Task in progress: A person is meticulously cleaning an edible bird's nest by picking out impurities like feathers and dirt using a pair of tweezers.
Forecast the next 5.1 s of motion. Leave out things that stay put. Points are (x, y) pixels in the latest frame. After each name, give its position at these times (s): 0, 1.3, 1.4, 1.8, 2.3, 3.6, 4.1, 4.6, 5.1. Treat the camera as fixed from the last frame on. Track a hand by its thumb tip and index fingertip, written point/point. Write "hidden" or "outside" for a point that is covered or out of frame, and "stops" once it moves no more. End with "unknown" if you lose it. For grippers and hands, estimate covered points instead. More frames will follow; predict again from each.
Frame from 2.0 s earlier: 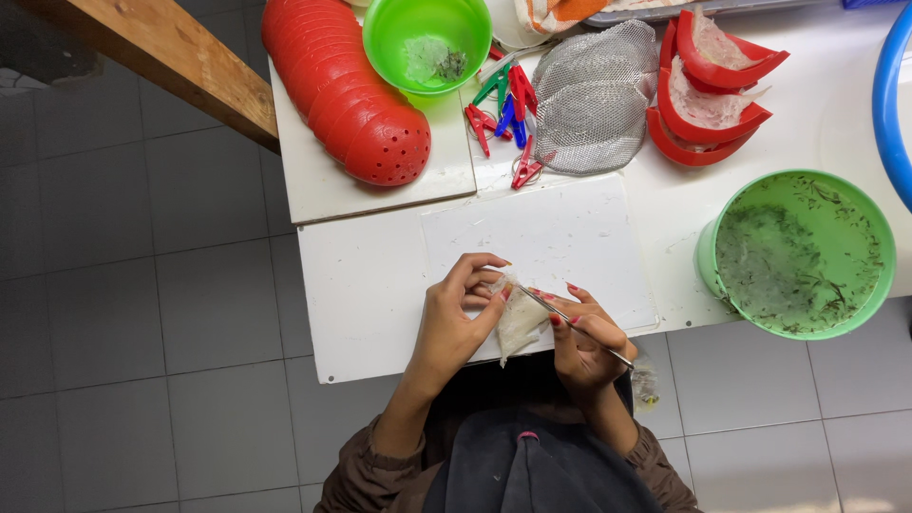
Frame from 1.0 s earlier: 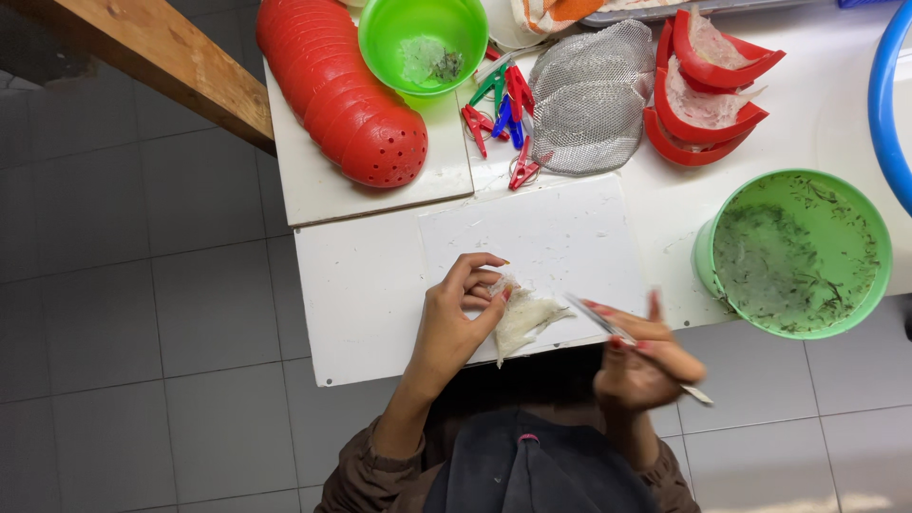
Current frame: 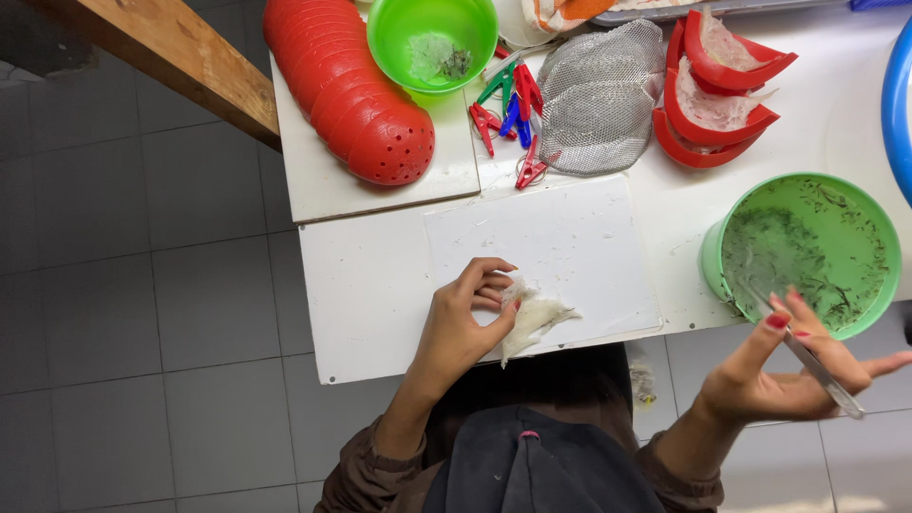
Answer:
metal tweezers: (801, 351) (578, 336) (590, 337) (576, 334) (577, 335) (586, 336) (592, 334) (600, 337) (865, 387)
right hand: (786, 330)/(805, 360) (558, 325)/(583, 339) (564, 327)/(591, 342) (556, 325)/(581, 340) (554, 325)/(581, 339) (559, 326)/(584, 338) (562, 324)/(587, 335) (581, 325)/(605, 338) (857, 350)/(873, 383)

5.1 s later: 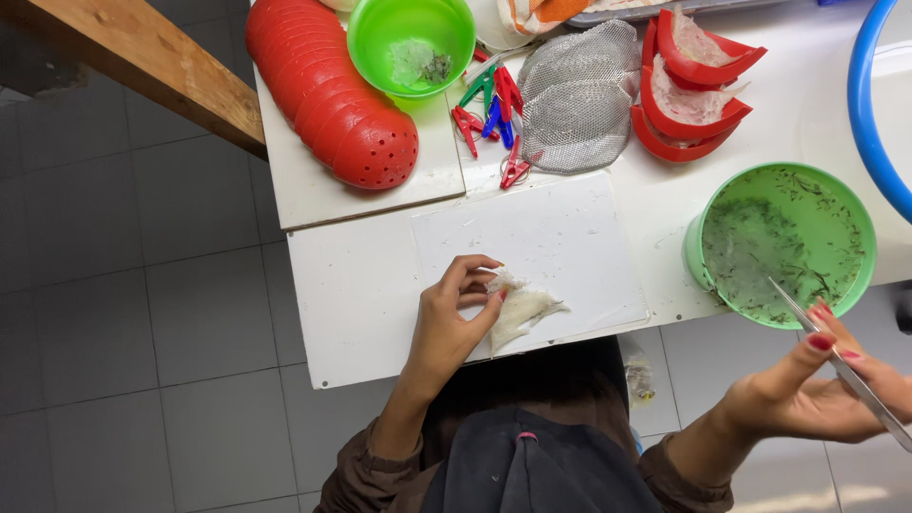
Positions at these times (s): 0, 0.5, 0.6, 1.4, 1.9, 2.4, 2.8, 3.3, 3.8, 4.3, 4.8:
metal tweezers: (841, 363) (825, 365) (825, 369) (577, 329) (565, 324) (567, 329) (558, 330) (573, 329) (558, 328) (572, 326) (767, 366)
right hand: (831, 328)/(849, 360) (820, 336)/(836, 368) (818, 333)/(829, 364) (555, 323)/(583, 332) (543, 315)/(566, 329) (545, 318)/(571, 329) (535, 317)/(558, 330) (553, 321)/(576, 332) (538, 319)/(561, 329) (545, 320)/(567, 328) (748, 330)/(776, 362)

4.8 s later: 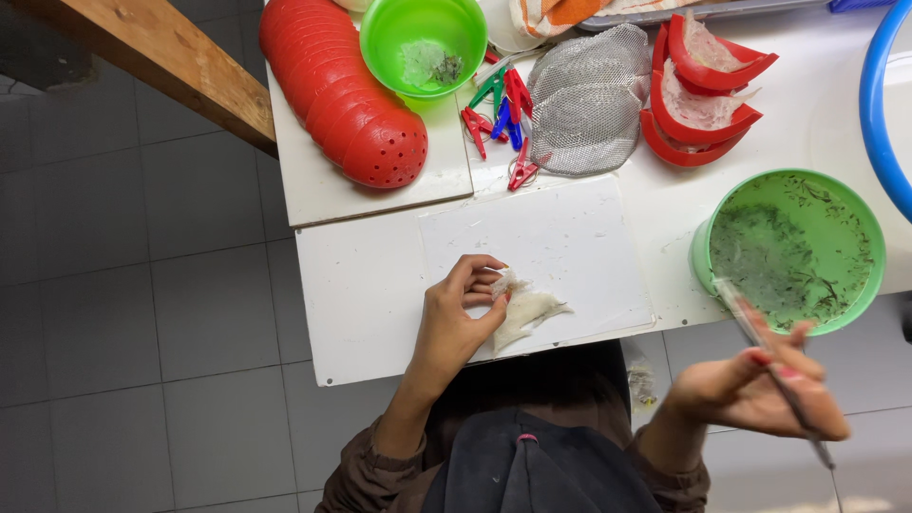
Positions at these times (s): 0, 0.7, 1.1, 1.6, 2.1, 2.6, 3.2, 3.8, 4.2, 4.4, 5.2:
metal tweezers: (774, 373) (681, 344) (581, 330) (568, 328) (568, 328) (624, 335) (614, 356) (563, 328) stops
right hand: (755, 338)/(783, 369) (651, 329)/(686, 346) (555, 322)/(581, 333) (546, 319)/(570, 332) (547, 321)/(569, 331) (606, 326)/(638, 337) (591, 340)/(624, 356) (541, 316)/(565, 332) (545, 318)/(567, 334) (542, 318)/(565, 332) (545, 314)/(569, 327)

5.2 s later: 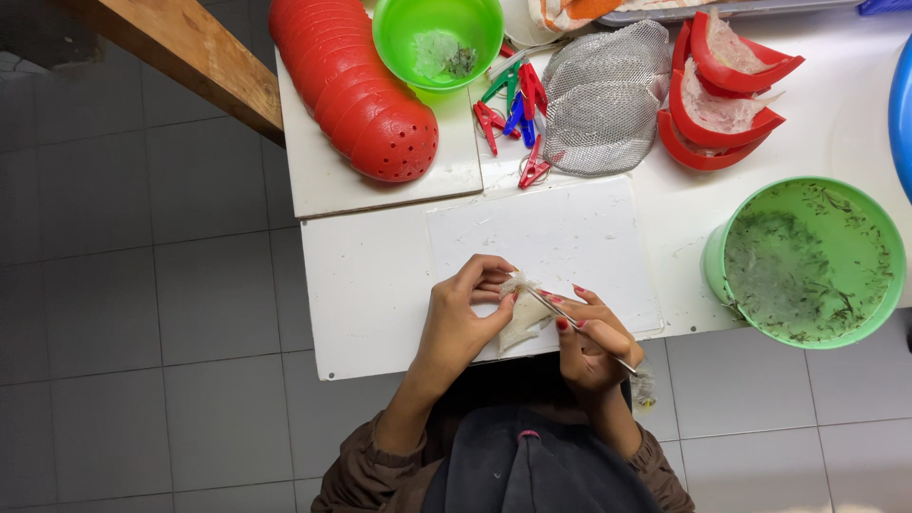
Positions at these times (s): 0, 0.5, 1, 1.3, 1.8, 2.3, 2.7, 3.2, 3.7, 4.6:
metal tweezers: (580, 329) (580, 332) (575, 330) (577, 329) (588, 331) (593, 332) (596, 330) (723, 384) (633, 346) (596, 327)
right hand: (555, 317)/(580, 331) (559, 323)/(579, 335) (552, 318)/(573, 333) (554, 319)/(576, 332) (564, 321)/(586, 334) (572, 320)/(592, 333) (576, 317)/(595, 331) (699, 352)/(724, 380) (614, 335)/(649, 351) (569, 315)/(594, 330)

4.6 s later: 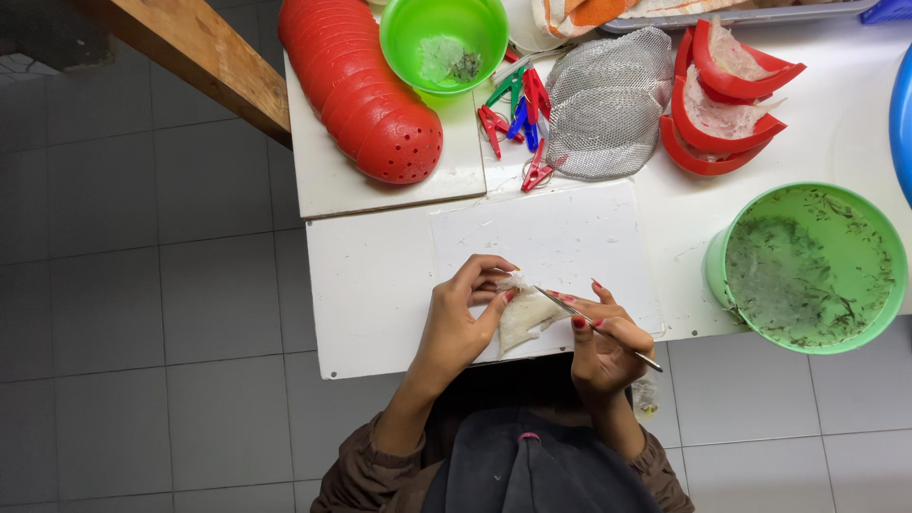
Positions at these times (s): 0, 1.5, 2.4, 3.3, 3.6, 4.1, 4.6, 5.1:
metal tweezers: (598, 329) (575, 342) (811, 426) (567, 332) (568, 333) (570, 334) (685, 383) (624, 359)
right hand: (571, 317)/(596, 332) (552, 330)/(580, 345) (791, 405)/(818, 437) (545, 322)/(568, 340) (546, 321)/(569, 339) (547, 323)/(571, 339) (660, 354)/(691, 381) (605, 343)/(638, 361)

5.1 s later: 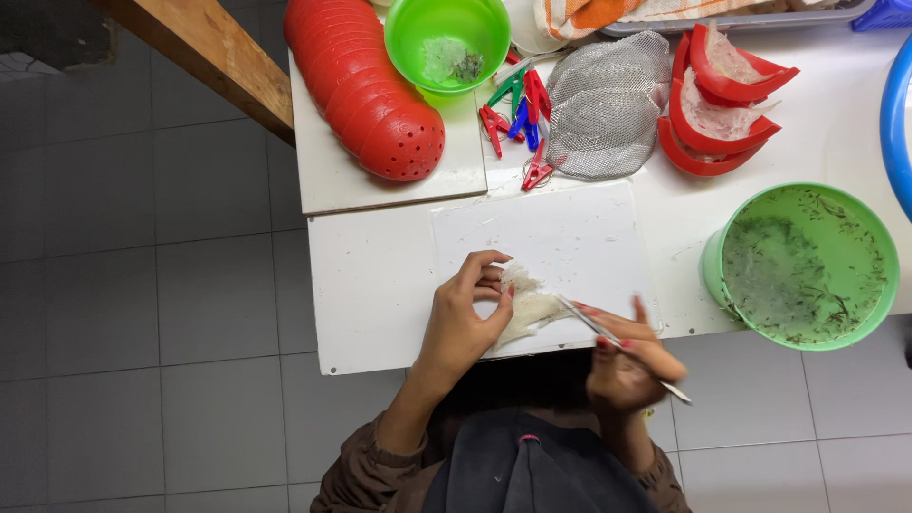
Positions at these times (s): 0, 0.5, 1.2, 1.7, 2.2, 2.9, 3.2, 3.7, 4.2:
metal tweezers: (623, 349) (571, 330) (572, 330) (567, 330) (571, 329) (575, 329) (741, 381) (585, 335) (574, 328)
right hand: (604, 333)/(636, 351) (549, 319)/(572, 333) (549, 318)/(572, 332) (549, 320)/(572, 331) (550, 318)/(573, 332) (553, 317)/(575, 330) (714, 340)/(739, 368) (560, 321)/(587, 336) (555, 318)/(581, 332)

